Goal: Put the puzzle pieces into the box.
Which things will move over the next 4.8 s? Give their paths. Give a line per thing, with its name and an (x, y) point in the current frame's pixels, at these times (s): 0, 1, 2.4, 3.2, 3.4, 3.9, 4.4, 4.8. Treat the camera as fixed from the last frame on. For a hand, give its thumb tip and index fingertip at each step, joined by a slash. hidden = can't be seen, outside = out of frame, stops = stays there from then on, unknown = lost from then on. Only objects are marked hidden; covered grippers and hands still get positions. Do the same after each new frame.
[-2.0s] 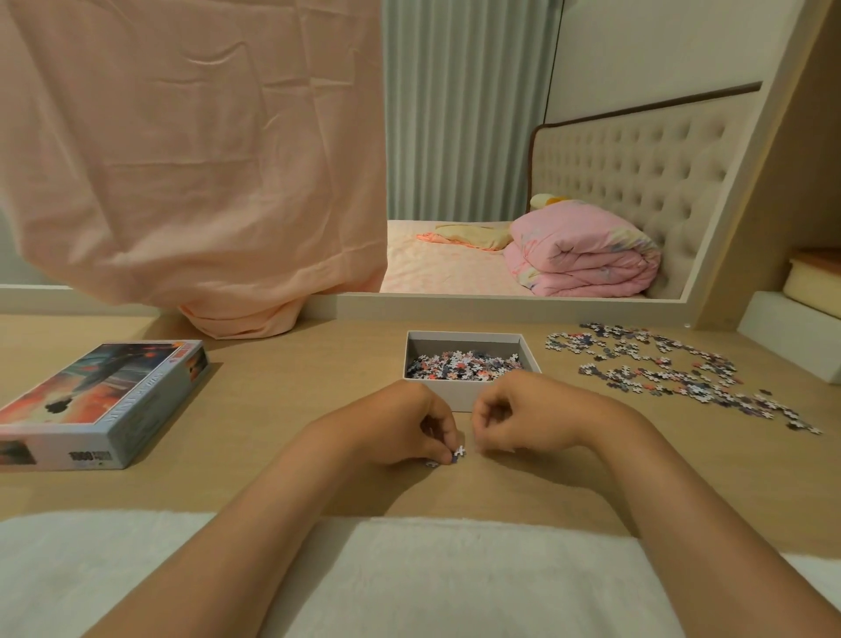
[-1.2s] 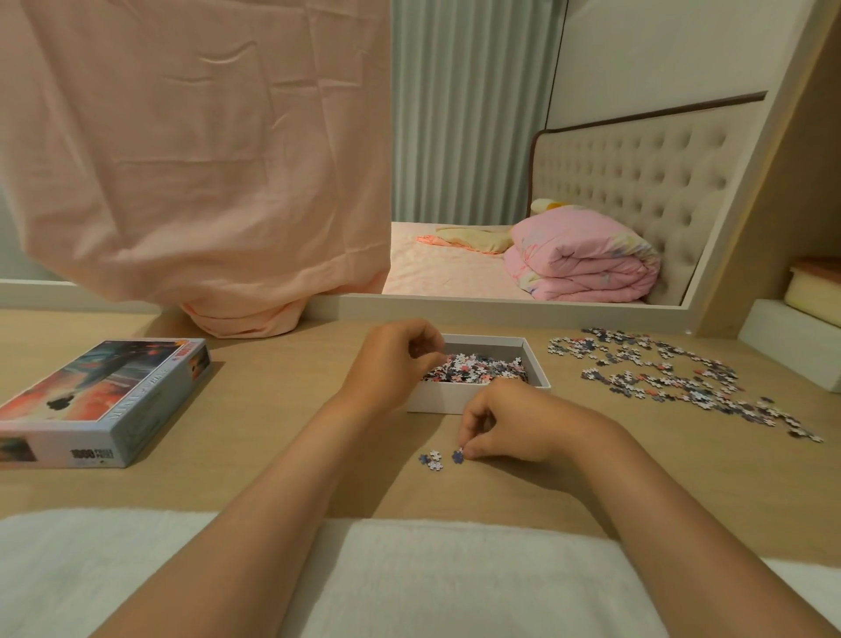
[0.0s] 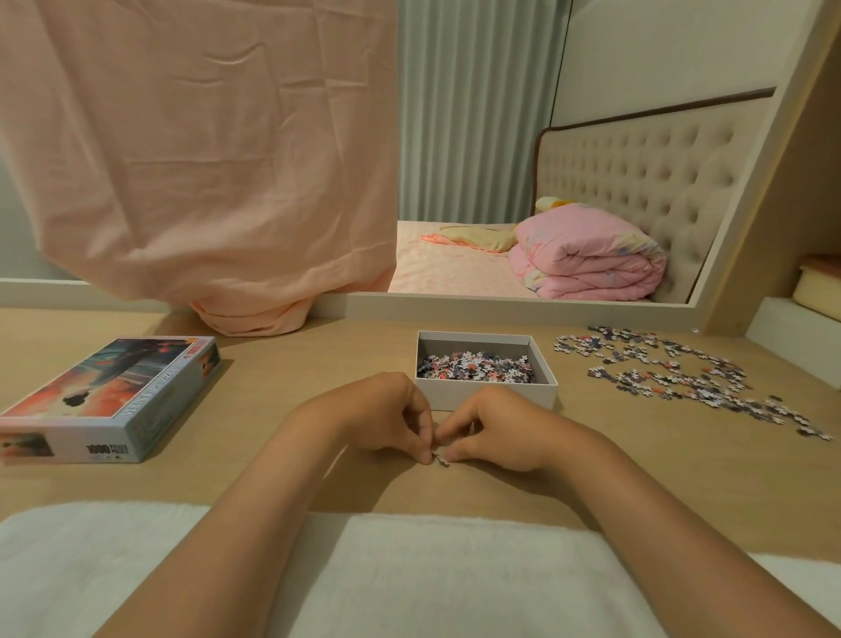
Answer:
pile of loose puzzle pieces: (677, 376) (677, 376) (677, 376) (667, 365) (662, 370) (657, 380) (656, 391) (644, 401)
left hand: (434, 459)/(432, 447) (473, 356)/(475, 364) (529, 350)/(522, 311) (673, 391)/(661, 365) (645, 353)/(634, 327) (651, 351)/(634, 342) (656, 355)/(643, 356) (637, 346)/(616, 324)
right hand: (440, 454)/(425, 440) (498, 362)/(485, 361) (537, 356)/(527, 338) (693, 391)/(691, 365) (693, 372)/(672, 355) (680, 369)/(663, 360) (664, 357)/(655, 345) (656, 335)/(651, 318)

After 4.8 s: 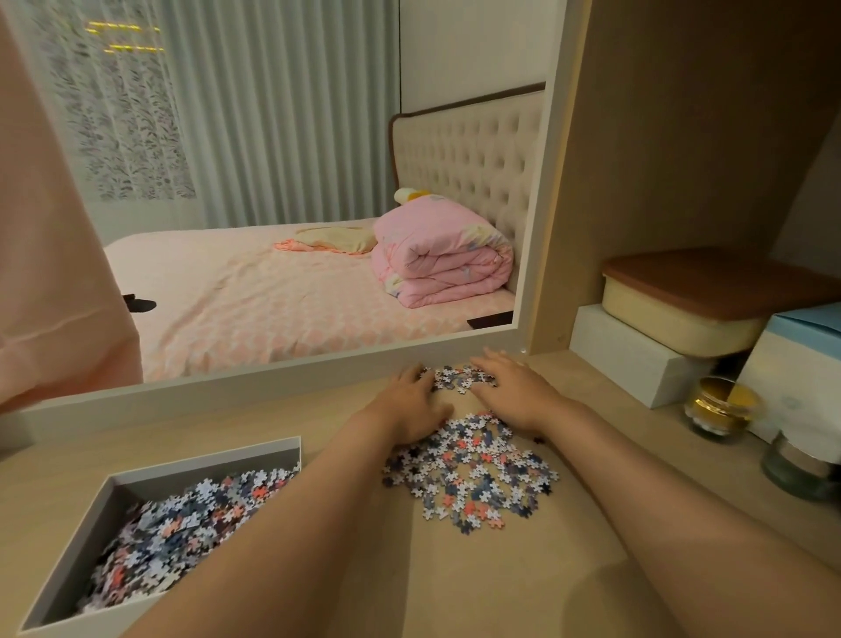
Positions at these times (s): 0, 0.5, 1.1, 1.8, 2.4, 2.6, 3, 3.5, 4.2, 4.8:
pile of loose puzzle pieces: (470, 463) (473, 465) (473, 473) (443, 539) (471, 511) (432, 526) (463, 514) (461, 533) (372, 628) outside
left hand: (452, 401)/(434, 369) (463, 389)/(450, 361) (471, 415)/(458, 381) (395, 514)/(383, 412) (270, 535)/(262, 407) (350, 420)/(339, 368) (438, 432)/(423, 390) (479, 482)/(463, 423) (335, 544)/(351, 477) (244, 495)/(279, 448)
right hand: (471, 382)/(469, 356) (465, 374)/(459, 356) (479, 413)/(470, 382) (406, 455)/(383, 432) (283, 486)/(277, 435) (359, 434)/(362, 399) (445, 424)/(443, 397) (464, 467)/(460, 423) (423, 537)/(442, 477) (273, 567)/(281, 507)

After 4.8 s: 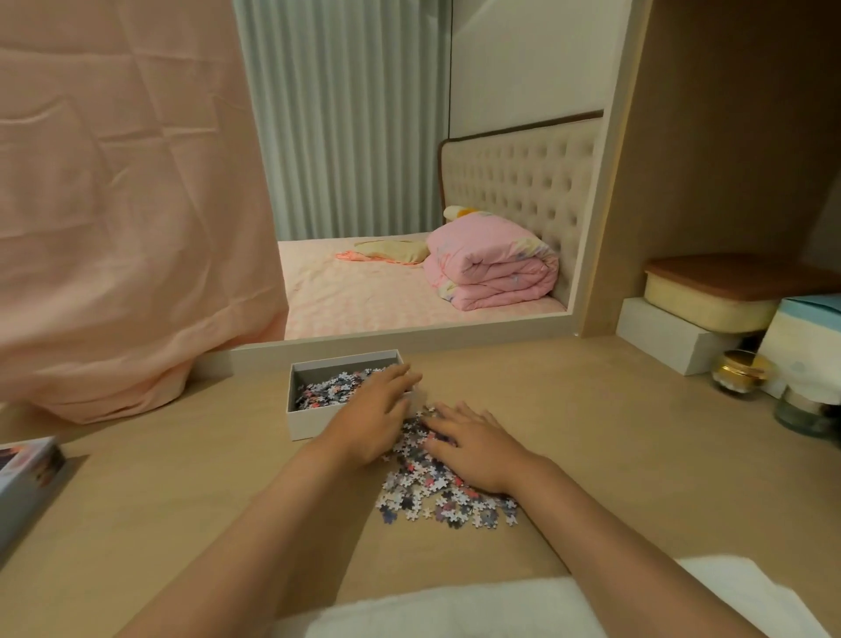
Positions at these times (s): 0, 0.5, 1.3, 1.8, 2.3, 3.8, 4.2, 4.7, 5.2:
pile of loose puzzle pieces: (436, 480) (437, 488) (424, 492) (361, 505) (364, 496) (357, 510) (353, 516) (358, 517) (360, 505)
handful of puzzle pieces: hidden hidden hidden hidden hidden hidden hidden (341, 461) (357, 394)
left hand: (405, 393)/(421, 370) (391, 434)/(397, 397) (427, 484)/(410, 422) (342, 418)/(343, 381) (445, 557)/(435, 443) (342, 451)/(339, 417) (342, 498)/(348, 457) (341, 469)/(346, 457) (349, 384)/(360, 377)
right hand: (424, 437)/(418, 411) (424, 419)/(422, 390) (422, 465)/(431, 423) (367, 442)/(366, 430) (467, 460)/(497, 436) (372, 430)/(361, 417) (341, 499)/(345, 453) (342, 472)/(340, 462) (367, 392)/(353, 388)

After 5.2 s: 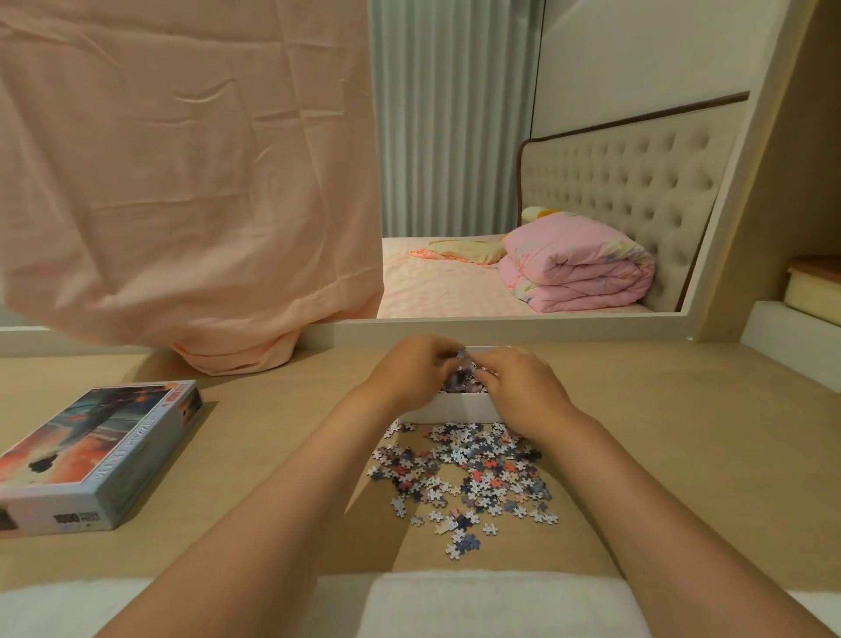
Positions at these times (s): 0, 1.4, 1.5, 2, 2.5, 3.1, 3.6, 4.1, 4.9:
handful of puzzle pieces: hidden (469, 437) (469, 431) (468, 351) hidden hidden hidden hidden hidden
left hand: (458, 358)/(467, 354) (463, 447)/(461, 433) (460, 440)/(461, 428) (455, 350)/(460, 348) (443, 363)/(448, 350) (398, 433)/(393, 416) (429, 447)/(429, 423) (441, 494)/(434, 420) (451, 462)/(451, 429)
right hand: (475, 368)/(458, 364) (465, 449)/(456, 420) (464, 443)/(457, 419) (470, 362)/(471, 351) (475, 374)/(466, 371) (464, 433)/(446, 446) (468, 440)/(446, 434) (463, 510)/(453, 421) (444, 473)/(446, 430)

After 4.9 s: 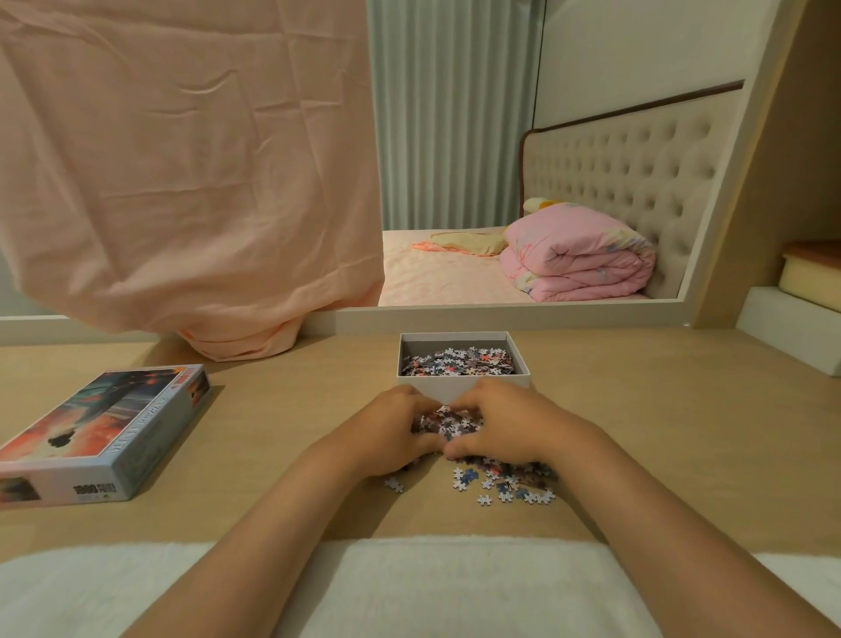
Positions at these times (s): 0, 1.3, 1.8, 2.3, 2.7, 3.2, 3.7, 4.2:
pile of loose puzzle pieces: (460, 445) (466, 457) (466, 457) (466, 457) (493, 466) (486, 454) (464, 442) (449, 449)
left hand: (448, 439)/(448, 409) (433, 359)/(433, 333) (440, 356)/(450, 353) (453, 366)/(465, 365) (462, 442)/(470, 414) (496, 479)/(485, 412) (464, 451)/(459, 416) (455, 415)/(454, 396)
right hand: (441, 449)/(443, 410) (457, 355)/(443, 359) (445, 363)/(438, 358) (501, 377)/(477, 384) (506, 415)/(475, 417) (499, 476)/(487, 416) (463, 462)/(462, 413) (458, 418)/(458, 405)

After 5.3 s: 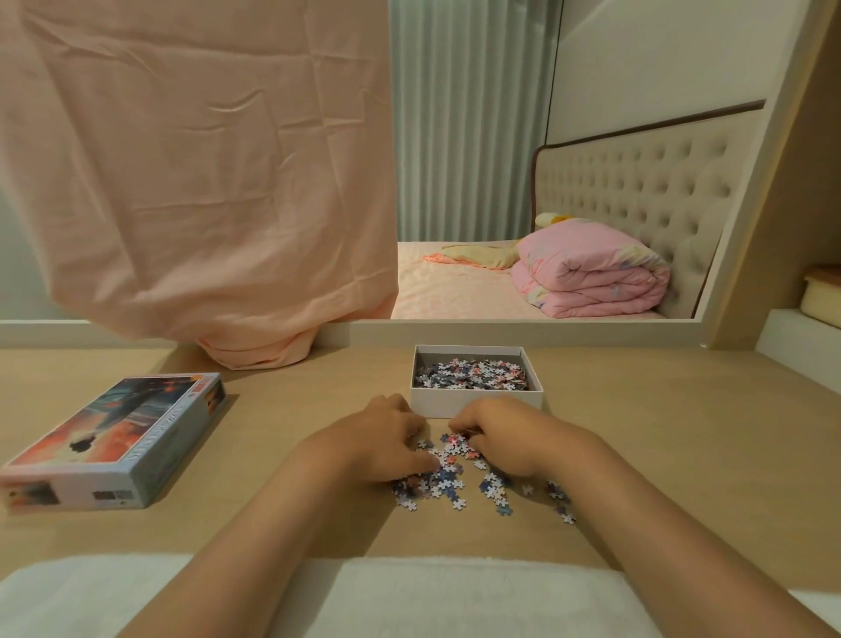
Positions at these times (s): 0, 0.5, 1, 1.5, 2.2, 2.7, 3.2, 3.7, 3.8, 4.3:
pile of loose puzzle pieces: (453, 471) (450, 473) (468, 464) (467, 459) (469, 455) (469, 462) (469, 462) (469, 462) (469, 462) (483, 469)
handful of puzzle pieces: hidden hidden hidden hidden (462, 438) (470, 374) (472, 372) hidden hidden hidden
left hand: (442, 456)/(427, 428) (405, 502)/(403, 424) (444, 454)/(443, 410) (467, 490)/(450, 419) (457, 447)/(459, 431) (467, 373)/(468, 362) (456, 364)/(458, 355) (445, 385)/(455, 383) (450, 414)/(454, 410) (503, 503)/(487, 427)
right hand: (475, 434)/(446, 428) (562, 522)/(528, 449) (490, 441)/(478, 422) (477, 491)/(481, 419) (466, 450)/(456, 432) (479, 374)/(473, 364) (491, 355)/(474, 350) (477, 372)/(458, 370) (472, 403)/(450, 406) (506, 429)/(479, 439)

